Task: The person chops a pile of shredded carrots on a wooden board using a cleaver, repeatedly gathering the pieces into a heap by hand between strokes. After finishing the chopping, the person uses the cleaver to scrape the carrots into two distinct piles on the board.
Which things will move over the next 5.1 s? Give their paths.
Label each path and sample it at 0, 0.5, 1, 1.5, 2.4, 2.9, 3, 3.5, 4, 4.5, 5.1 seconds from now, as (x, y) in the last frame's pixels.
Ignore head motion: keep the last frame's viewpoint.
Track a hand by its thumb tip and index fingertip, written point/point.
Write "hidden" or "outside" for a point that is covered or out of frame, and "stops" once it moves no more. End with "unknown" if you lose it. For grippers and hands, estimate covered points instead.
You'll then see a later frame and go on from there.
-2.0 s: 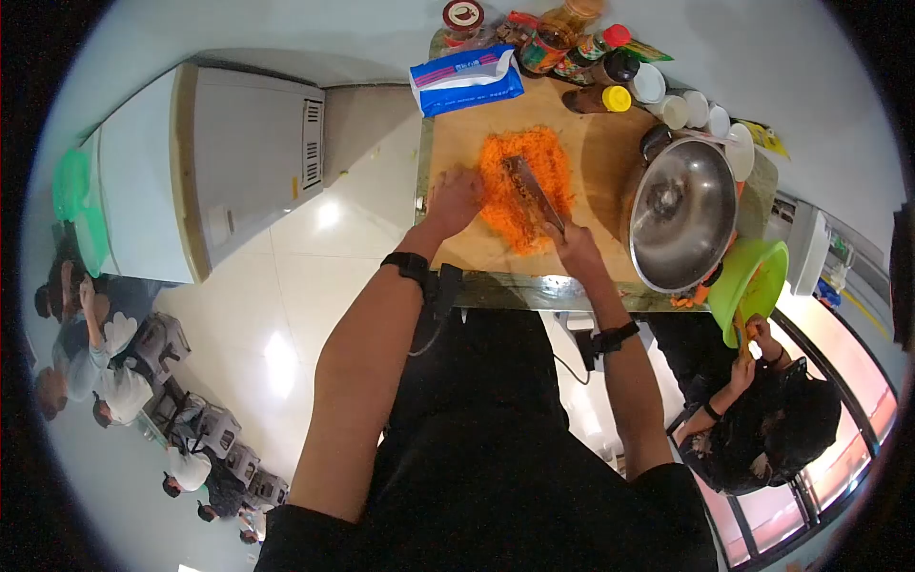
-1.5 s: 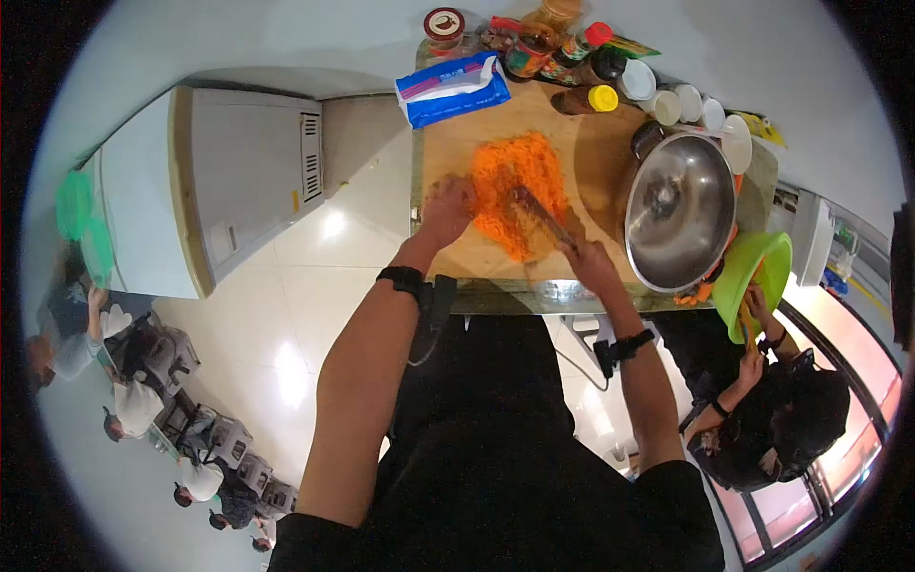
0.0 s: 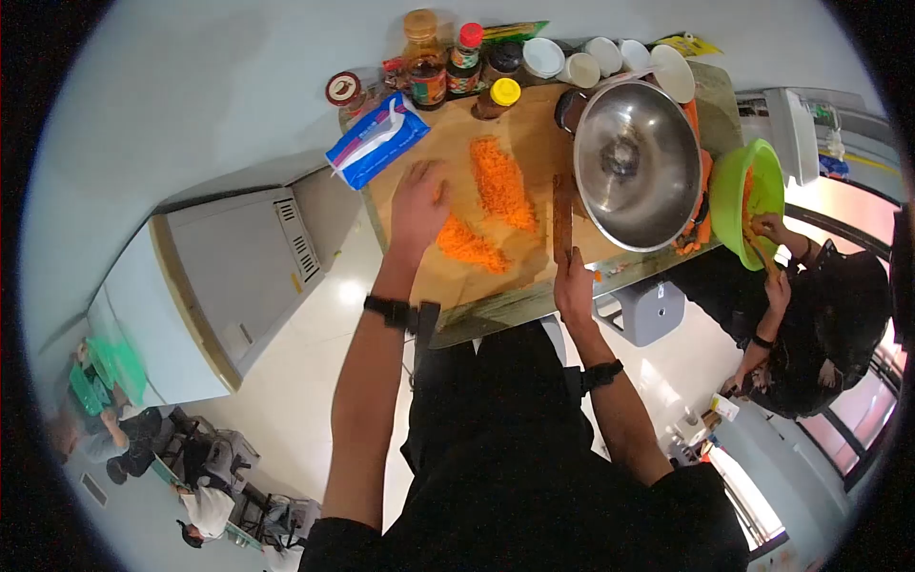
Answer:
cleaver: (563, 222) (542, 201) (543, 187) (519, 173) (514, 189) (504, 191) (510, 197) (497, 189) (506, 193) (505, 174) (503, 171)
left hand: (442, 181)/(441, 165) (504, 186)/(501, 164) (486, 164)/(482, 142) (502, 224)/(505, 207) (465, 253)/(459, 243) (429, 240)/(441, 257) (428, 236)/(441, 252) (432, 238)/(441, 254) (430, 232)/(442, 250) (430, 230)/(442, 254) (467, 252)/(473, 260)
right hand: (561, 255)/(567, 251) (536, 241)/(545, 233) (554, 225)/(558, 222) (537, 213)/(544, 211) (533, 234)/(540, 222) (520, 236)/(527, 224) (521, 245)/(528, 230) (507, 230)/(516, 224) (516, 233)/(526, 223) (519, 214)/(527, 215) (515, 212)/(525, 205)

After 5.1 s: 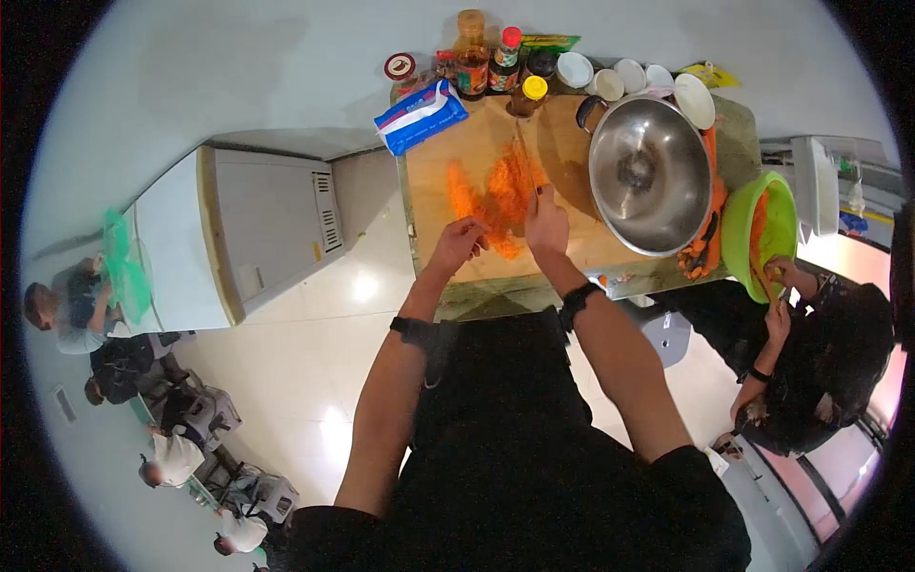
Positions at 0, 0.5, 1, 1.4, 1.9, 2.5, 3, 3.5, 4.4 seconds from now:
cleaver: (526, 160) (510, 155) (516, 151) (518, 148) (524, 149) (511, 147) (559, 162) (530, 171) (534, 177)
left hand: (483, 225)/(487, 235) (472, 228)/(490, 265) (496, 284)/(493, 314) (499, 280)/(486, 307) (534, 276)/(525, 296) (538, 291)/(515, 311) (444, 212)/(445, 221) (451, 211)/(456, 219) (511, 236)/(527, 237)
right hand: (532, 198)/(542, 194) (503, 189)/(526, 182) (504, 181)/(527, 184) (504, 176)/(529, 181) (515, 183)/(539, 180) (516, 182)/(538, 174) (567, 196)/(573, 184) (546, 212)/(546, 192) (539, 208)/(534, 202)

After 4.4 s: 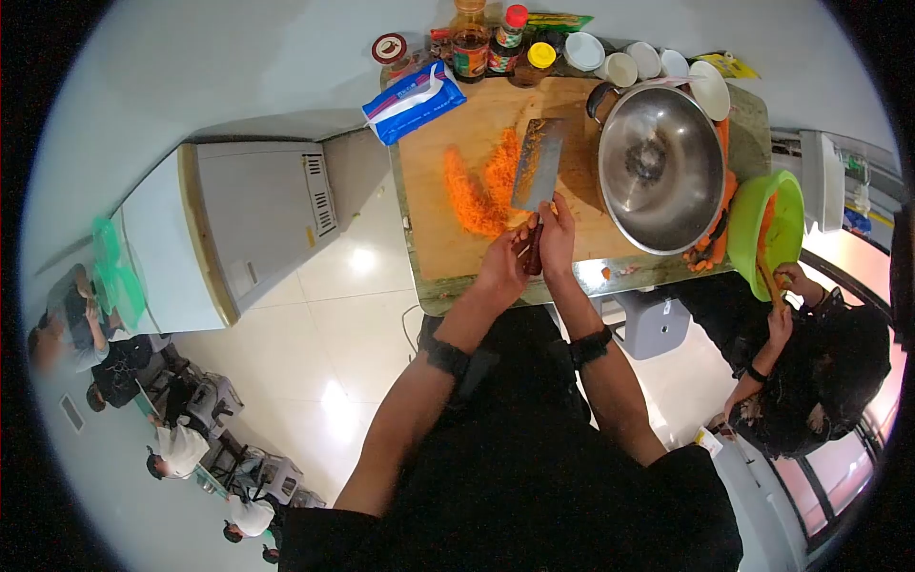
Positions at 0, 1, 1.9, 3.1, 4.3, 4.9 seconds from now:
cleaver: (538, 169) (542, 190) (562, 143) (549, 168) (508, 178) (525, 177)
left hand: (513, 232)/(530, 233) (506, 282)/(516, 268) (473, 237)/(494, 220) (502, 258)/(520, 245) (448, 206)/(455, 221) (450, 197)/(454, 227)
right hand: (543, 203)/(538, 196) (534, 245)/(552, 210) (565, 193)/(574, 164) (557, 210)/(562, 189) (524, 232)/(527, 215) (539, 228)/(542, 216)

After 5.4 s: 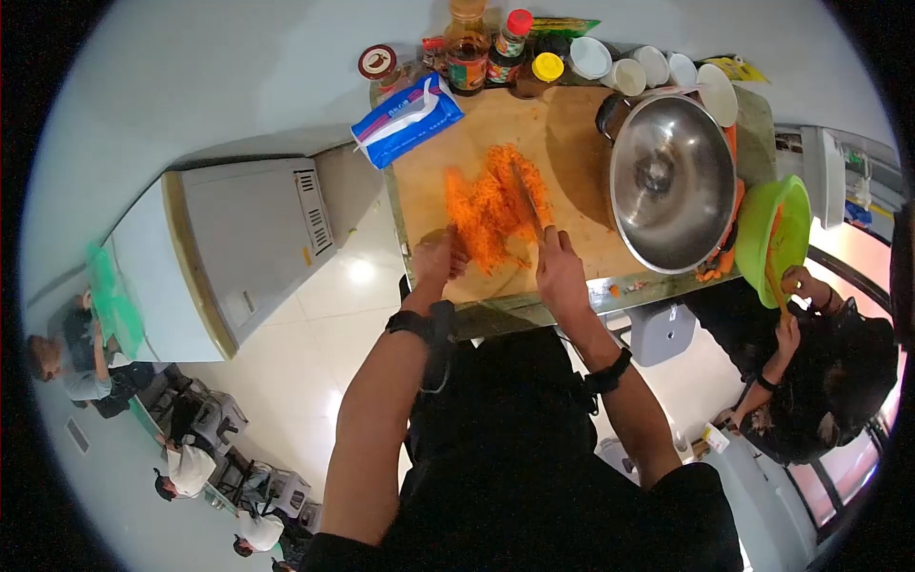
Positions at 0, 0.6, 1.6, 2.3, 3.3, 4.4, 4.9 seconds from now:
cleaver: (528, 200) (541, 201) (525, 195) (541, 200) (535, 172) (529, 182) (526, 186)
right hand: (543, 249)/(548, 241) (557, 246)/(560, 237) (545, 239)/(551, 229) (555, 246)/(561, 223) (543, 214)/(553, 209) (541, 226)/(546, 218) (538, 226)/(546, 223)

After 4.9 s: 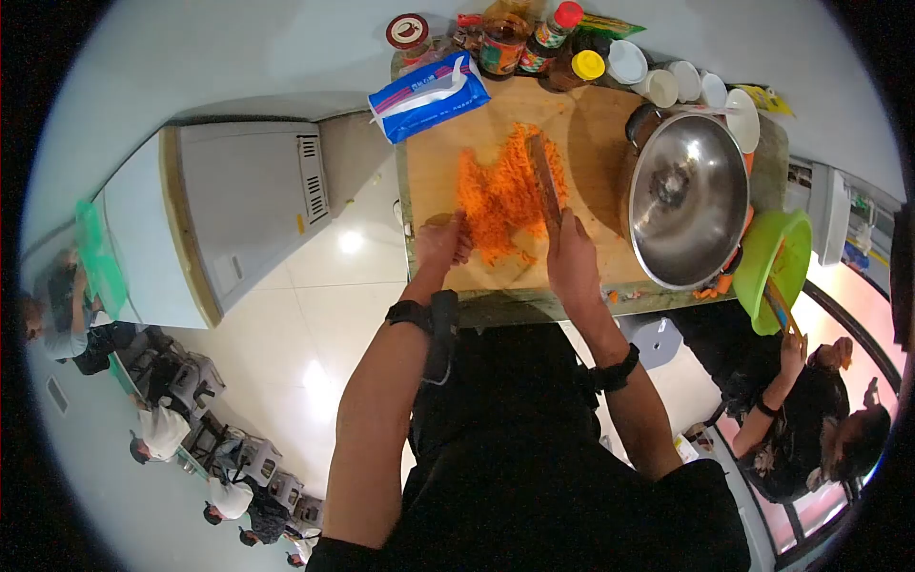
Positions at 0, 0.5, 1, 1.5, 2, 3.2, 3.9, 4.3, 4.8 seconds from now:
cleaver: (545, 182) (530, 172) (514, 185) (499, 193) (507, 189) (510, 193) (537, 177) (550, 187) (529, 213)
right hand: (552, 224)/(560, 223) (544, 223)/(550, 214) (526, 230)/(530, 220) (514, 237)/(520, 220) (524, 238)/(527, 221) (528, 247)/(534, 235) (542, 221)/(549, 214) (560, 232)/(568, 229) (547, 258)/(557, 244)

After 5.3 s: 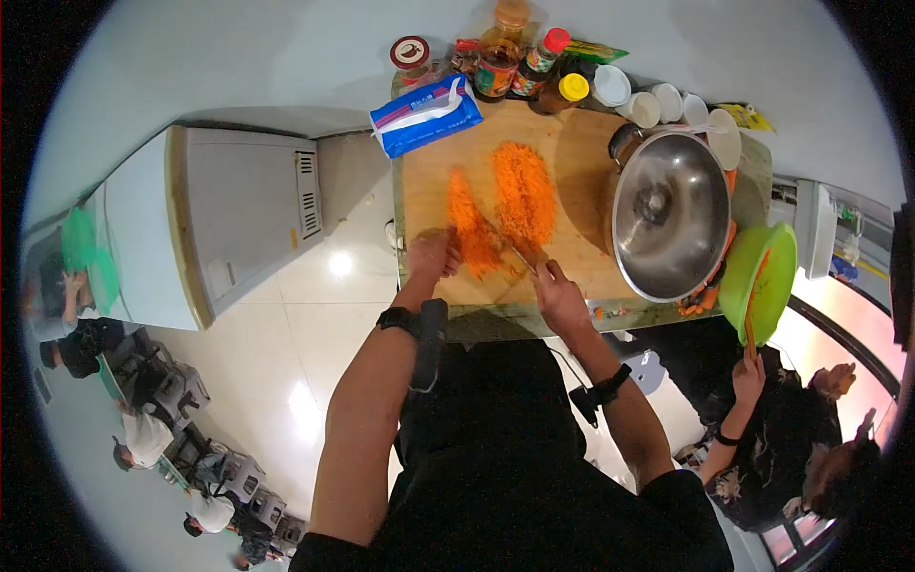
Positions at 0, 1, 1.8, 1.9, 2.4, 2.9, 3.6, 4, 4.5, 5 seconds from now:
cleaver: (512, 243) (505, 159) (561, 189) (572, 175) (545, 197) (539, 195) (538, 190) (534, 190) (550, 203) (546, 194)
right hand: (539, 283)/(541, 267) (504, 198)/(511, 195) (550, 220)/(556, 211) (560, 214)/(569, 205) (555, 250)/(561, 237) (546, 236)/(555, 233) (547, 230)/(553, 214) (542, 235)/(549, 218) (564, 238)/(571, 227) (556, 231)/(562, 220)

